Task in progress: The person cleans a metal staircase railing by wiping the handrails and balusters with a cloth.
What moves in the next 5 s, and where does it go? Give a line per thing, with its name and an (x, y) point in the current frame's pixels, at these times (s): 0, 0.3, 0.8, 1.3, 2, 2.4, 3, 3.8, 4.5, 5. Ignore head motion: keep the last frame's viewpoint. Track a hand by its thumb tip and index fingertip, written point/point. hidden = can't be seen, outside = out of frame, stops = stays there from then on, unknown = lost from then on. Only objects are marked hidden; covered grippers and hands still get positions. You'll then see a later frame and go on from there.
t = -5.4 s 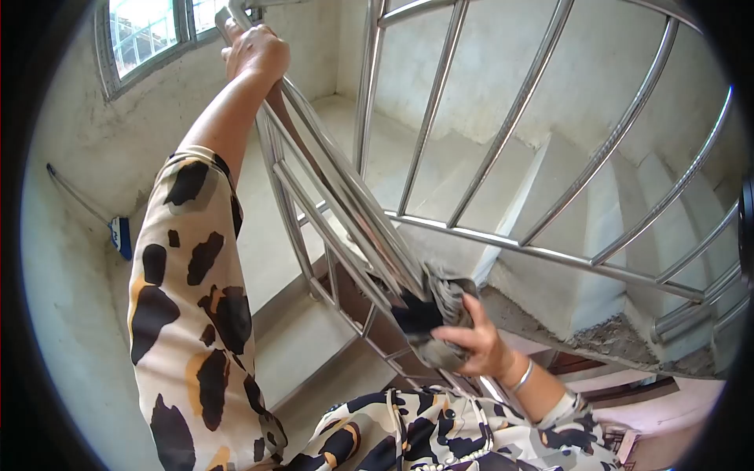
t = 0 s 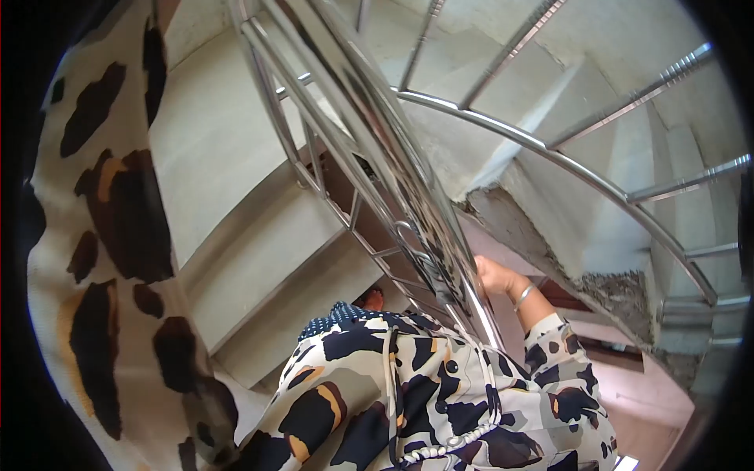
gray cleaning cloth: hidden (463, 219) (473, 259) (498, 356) (495, 362) (512, 336) (479, 355) (490, 236) (454, 83) outside

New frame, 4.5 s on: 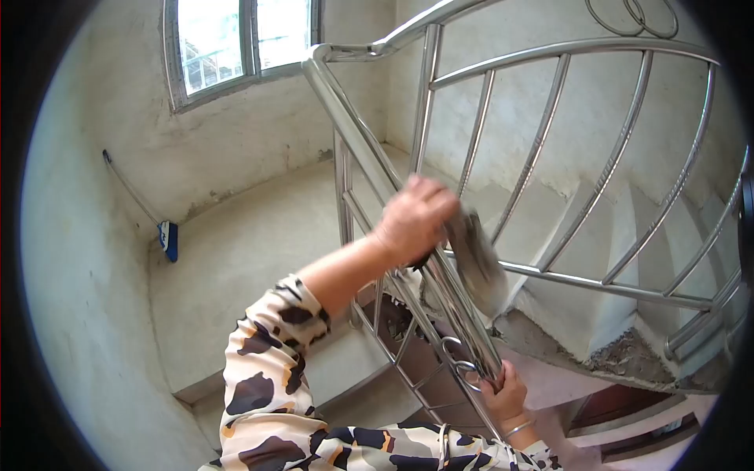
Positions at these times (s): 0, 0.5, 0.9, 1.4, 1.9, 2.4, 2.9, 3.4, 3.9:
gray cleaning cloth: (469, 247) (356, 72) (314, 81) (354, 242) (343, 186) (330, 170) (315, 185) (328, 246) (351, 260)
left hand: (437, 216)/(445, 188) (350, 57)/(333, 48) (296, 65)/(285, 78) (346, 214)/(336, 219) (361, 212)/(367, 194) (359, 183)/(363, 173) (315, 162)/(315, 161) (334, 233)/(337, 238) (357, 246)/(352, 244)

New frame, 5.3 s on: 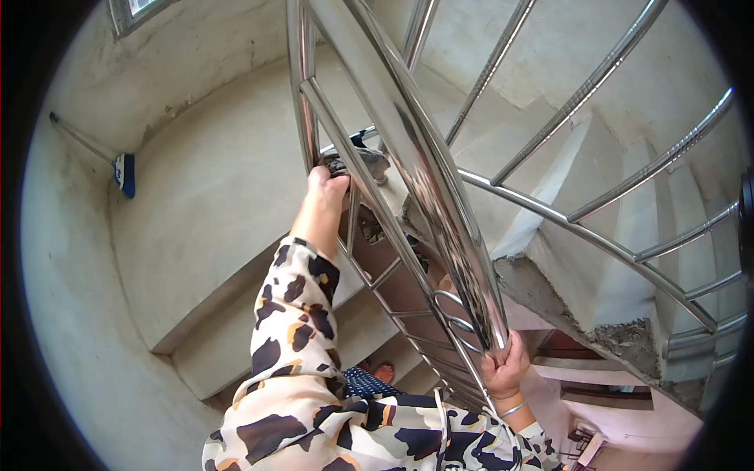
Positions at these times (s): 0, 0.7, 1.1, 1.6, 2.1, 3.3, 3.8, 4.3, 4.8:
gray cleaning cloth: (351, 162) (292, 151) (342, 182) (350, 246) (381, 251) (389, 279) (340, 201) (348, 227) (305, 161)
left hand: (324, 170)/(331, 161) (308, 150)/(295, 142) (351, 202)/(352, 182) (368, 243)/(363, 236) (393, 277)/(395, 260) (403, 292)/(402, 284) (368, 233)/(367, 217) (363, 242)/(353, 221) (330, 170)/(324, 161)

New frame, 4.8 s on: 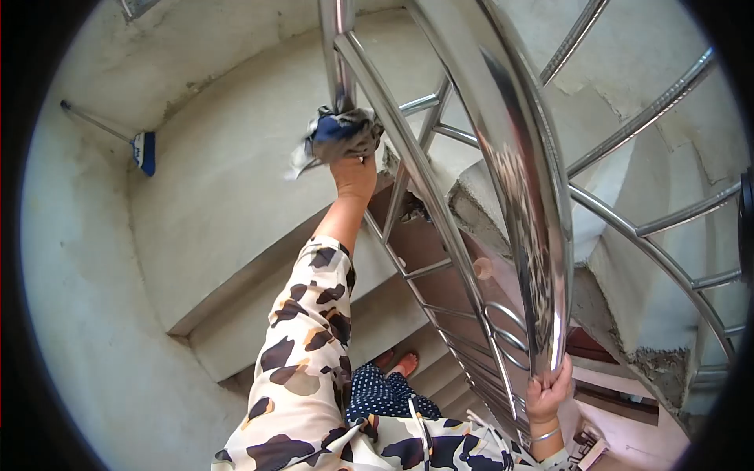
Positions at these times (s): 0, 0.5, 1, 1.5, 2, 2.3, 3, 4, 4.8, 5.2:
gray cleaning cloth: (339, 137) (351, 175) (341, 125) (356, 203) (365, 195) (369, 231) (387, 267) (383, 246) (410, 288) (398, 283)
left hand: (370, 149)/(363, 137) (366, 180)/(362, 168) (365, 145)/(364, 132) (371, 206)/(362, 206) (381, 207)/(365, 210) (374, 231)/(369, 240) (388, 255)/(386, 257) (395, 254)/(391, 252) (421, 304)/(421, 300) (400, 292)/(398, 287)
right hand: (530, 382)/(561, 354) (532, 386)/(568, 359) (531, 386)/(567, 354) (543, 388)/(573, 364) (546, 387)/(573, 361) (551, 388)/(574, 365) (554, 389)/(574, 366) (554, 376)/(570, 356) (536, 368)/(552, 354) (536, 359)/(544, 347)

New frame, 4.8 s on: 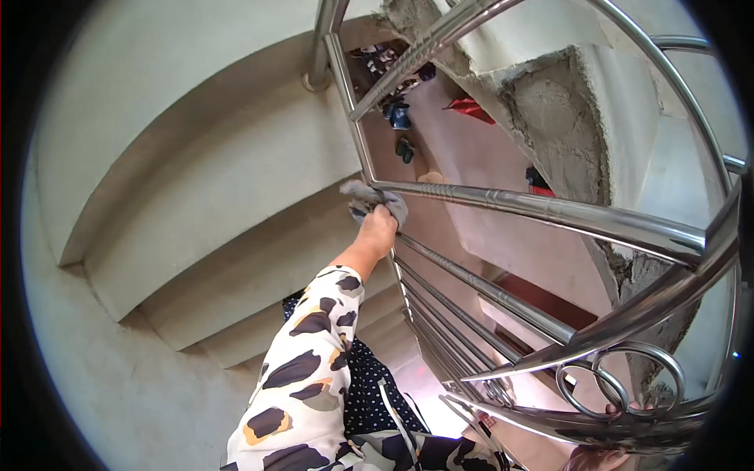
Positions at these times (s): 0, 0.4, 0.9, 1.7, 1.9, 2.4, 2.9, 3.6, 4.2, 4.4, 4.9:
gray cleaning cloth: (375, 201) (359, 191) (388, 260) (381, 222) (359, 225) (378, 263) (409, 258) (547, 255) hidden (691, 350) hidden
left hand: (388, 231)/(389, 224) (360, 208)/(357, 197) (397, 263)/(390, 253) (374, 248)/(379, 239) (352, 234)/(356, 225) (395, 265)/(393, 256) (417, 269)/(415, 241) (537, 288)/(539, 243) unknown
right hand: (611, 425)/(632, 406) (611, 409)/(631, 396) (611, 413)/(628, 398) (609, 431)/(635, 412) (612, 423)/(640, 404) (620, 415)/(643, 394) (609, 446)/(640, 400) (613, 444)/(645, 406) (614, 448)/(649, 414) (616, 447)/(650, 416) (617, 451)/(651, 422)

